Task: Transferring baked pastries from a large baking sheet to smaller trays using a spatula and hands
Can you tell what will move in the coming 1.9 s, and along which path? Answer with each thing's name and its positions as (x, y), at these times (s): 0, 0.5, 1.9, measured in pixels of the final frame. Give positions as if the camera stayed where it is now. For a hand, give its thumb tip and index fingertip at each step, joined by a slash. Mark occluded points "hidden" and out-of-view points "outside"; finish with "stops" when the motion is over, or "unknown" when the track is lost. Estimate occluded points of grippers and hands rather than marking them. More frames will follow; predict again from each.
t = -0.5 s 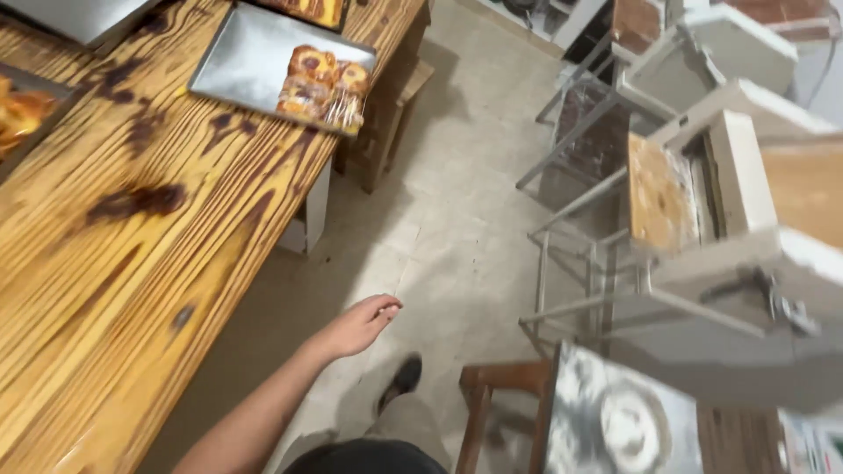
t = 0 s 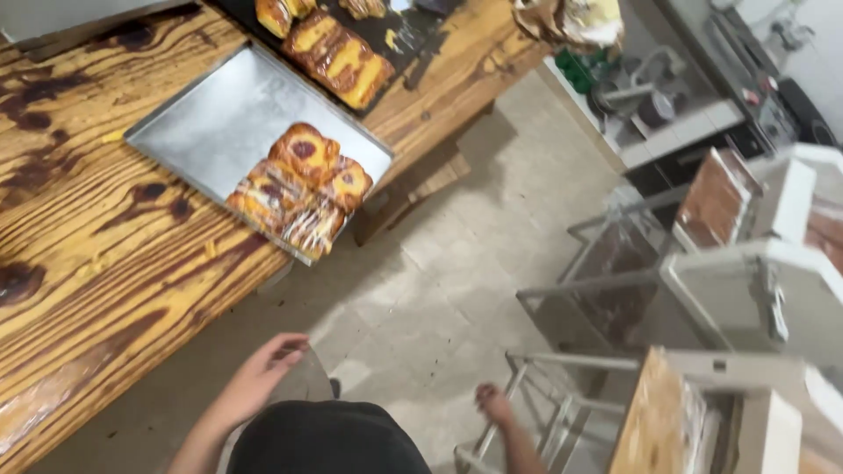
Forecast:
left hand: (296, 354)/(307, 342) (343, 133)/(349, 129) (399, 7)/(385, 4)
right hand: (482, 390)/(476, 389) (490, 143)/(490, 138) (448, 10)/(440, 7)

